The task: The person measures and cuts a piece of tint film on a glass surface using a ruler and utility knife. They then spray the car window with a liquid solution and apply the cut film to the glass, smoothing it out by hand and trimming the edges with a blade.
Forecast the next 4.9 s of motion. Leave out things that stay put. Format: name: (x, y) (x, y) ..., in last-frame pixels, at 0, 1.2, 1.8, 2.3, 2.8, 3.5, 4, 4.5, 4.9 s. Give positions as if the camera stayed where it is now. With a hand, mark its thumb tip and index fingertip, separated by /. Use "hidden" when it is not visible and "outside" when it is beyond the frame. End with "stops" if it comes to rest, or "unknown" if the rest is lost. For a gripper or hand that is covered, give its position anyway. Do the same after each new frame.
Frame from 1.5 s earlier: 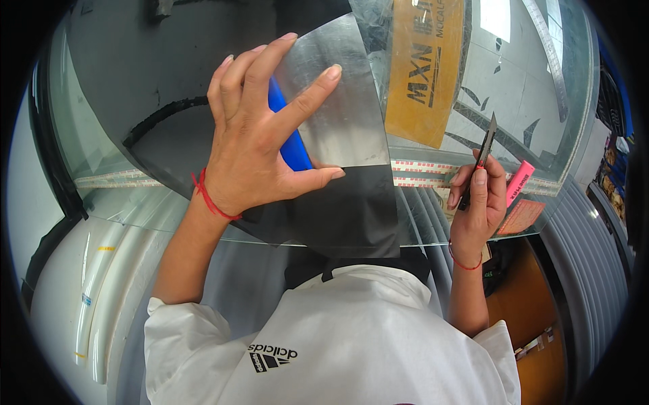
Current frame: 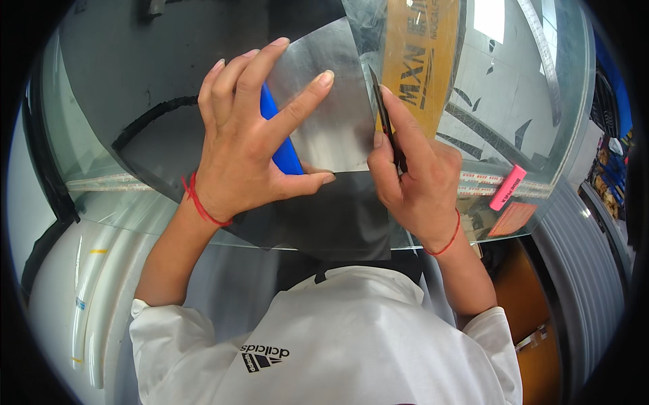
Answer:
dark tint film sheet: (198, 86) (198, 86) (198, 86) (198, 86) (198, 86) (237, 153) (266, 162) (257, 147) (279, 229)
metal scraper with blue handle: (316, 103) (312, 111) (320, 113) (321, 114) (443, 239) (568, 244) (579, 224) (577, 141) (573, 141)
black utility knife: (387, 124) (382, 111) (388, 141) (394, 172) (482, 229) (557, 252) (567, 217) (571, 139) (554, 199)
left hand: (324, 173)/(327, 81) (327, 168)/(332, 80) (312, 148)/(312, 80) (310, 145)/(312, 76) (419, 259)/(427, 156) (414, 150)/(389, 83) (415, 282)/(412, 276) (321, 225)/(335, 216) (352, 255)/(351, 252)
right hand: (385, 139)/(386, 92) (385, 125)/(372, 77) (393, 157)/(382, 108) (399, 190)/(391, 143) (457, 225)/(453, 222) (558, 239)/(549, 250) (570, 207)/(565, 208) (563, 137)/(553, 142) (559, 210)/(553, 194)

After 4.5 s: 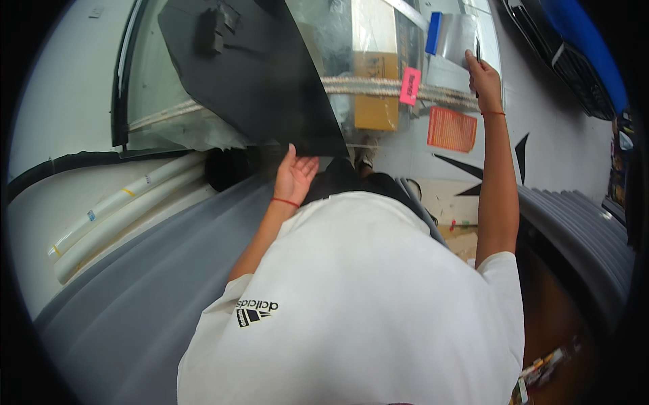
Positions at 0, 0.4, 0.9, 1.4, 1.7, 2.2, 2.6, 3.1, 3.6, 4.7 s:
dark tint film sheet: (253, 71) (248, 65) (281, 7) (274, 3) outside outside outside outside (291, 8) hidden
black utility knife: (478, 56) (476, 95) (514, 26) hidden hidden hidden hidden hidden hidden hidden
left hand: (291, 147)/(304, 150) (297, 138)/(297, 136) (350, 55)/(354, 55) (338, 18)/(358, 16) (354, 46)/(383, 37) unknown
right hand: (468, 57)/(467, 68) (485, 98)/(477, 95) (493, 65)/(486, 39) outside unknown

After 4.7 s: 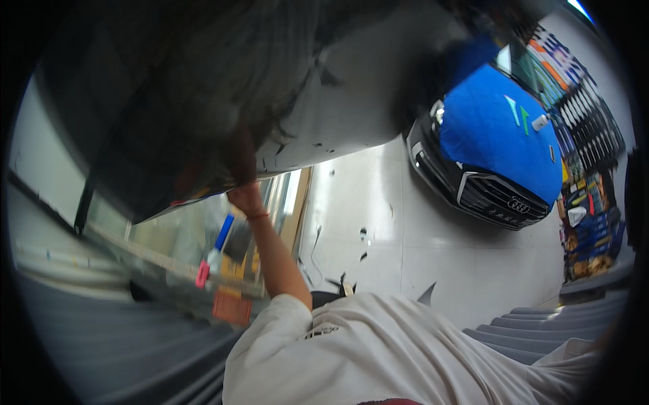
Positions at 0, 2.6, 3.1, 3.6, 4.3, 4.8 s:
dark tint film sheet: (233, 91) hidden hidden outside outside outside
white spray bottle with black trigger: (540, 123) (491, 69) (427, 22) (409, 12) (417, 6) (411, 11)
right hand: (560, 135)/(556, 118) (500, 56)/(514, 66) (439, 18)/(441, 20) (427, 9)/(423, 13) outside/(426, 1) (424, 3)/(422, 7)

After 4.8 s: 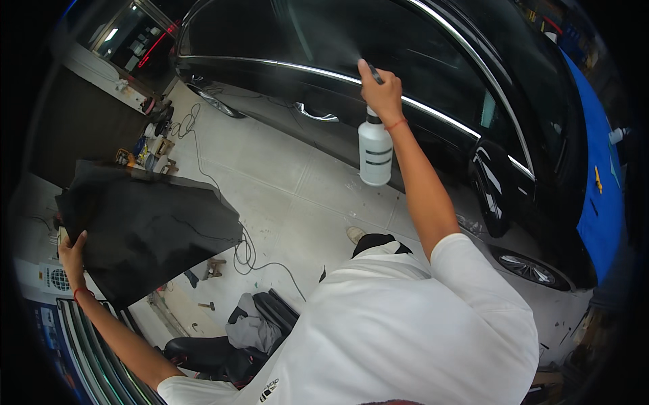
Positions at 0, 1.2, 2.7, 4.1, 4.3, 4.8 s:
dark tint film sheet: (147, 225) (208, 278) (318, 270) hidden hidden (242, 112)
black utility knife: (593, 208) (593, 208) (593, 208) (422, 215) (381, 204) (351, 165)
white spray bottle with black trigger: (375, 148) (501, 155) (598, 174) stops
left hand: (81, 232)/(81, 231) (115, 286)/(115, 287) (263, 236)/(245, 240) unknown
right hand: (362, 62)/(365, 86) (509, 33)/(494, 64) (621, 152)/(621, 151) (413, 220)/(400, 220) (368, 202)/(359, 202) (335, 167)/(338, 165)

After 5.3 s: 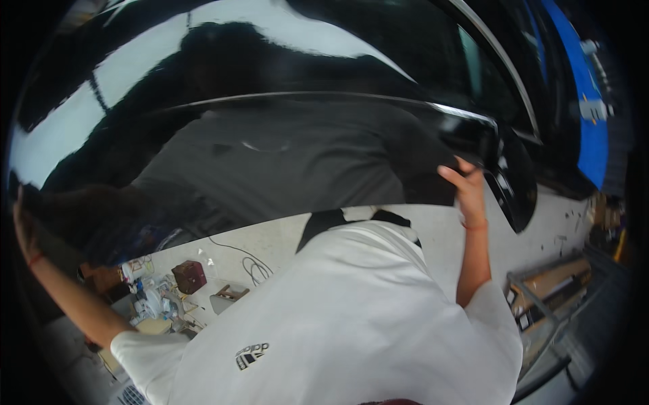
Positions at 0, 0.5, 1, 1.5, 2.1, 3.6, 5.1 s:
dark tint film sheet: (253, 137) (264, 63) (299, 33) (298, 30) (292, 40) (376, 65) (387, 82)
black utility knife: hidden hidden hidden (573, 230) (562, 213) (470, 190) (463, 215)
left hand: (28, 189)/(33, 176) (146, 81)/(149, 76) (181, 51)/(182, 53) (173, 39)/(171, 44) (174, 39)/(171, 46) (165, 23)/(154, 25) outside
right hand: (441, 170)/(439, 162) (581, 205)/(586, 195) (585, 218)/(585, 211) (555, 209)/(555, 206) (543, 197)/(542, 195) (478, 178)/(488, 178) (469, 197)/(463, 198)

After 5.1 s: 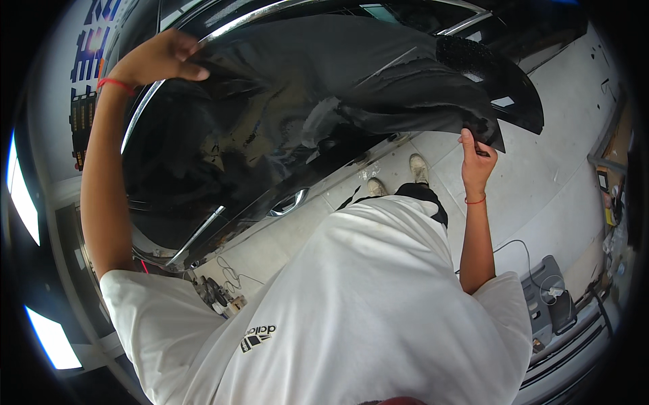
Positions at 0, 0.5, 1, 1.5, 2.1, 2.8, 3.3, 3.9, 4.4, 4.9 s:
dark tint film sheet: (279, 122) (294, 114) (287, 117) (293, 112) (274, 122) (254, 121) (278, 103) (212, 127) (171, 170) (169, 172)
black utility knife: (479, 149) (468, 124) (445, 74) (449, 49) (453, 29) (482, 43) (508, 51) hidden hidden hidden
left hand: (201, 78)/(190, 62) (157, 101)/(149, 104) (158, 89)/(153, 90) (269, 92)/(273, 62) (354, 79)/(351, 53) (334, 88)/(326, 57) (180, 197)/(170, 200) (227, 202)/(227, 198) (232, 198)/(235, 199) (234, 197)/(239, 193)
right hand: (462, 132)/(460, 136) (452, 106)/(461, 128) (439, 69)/(444, 86) (438, 50)/(445, 65) (438, 32)/(447, 52) (452, 41)/(458, 58) (481, 50)/(491, 61) (96, 119)/(97, 102) (125, 178)/(111, 173) (127, 181)/(119, 177)

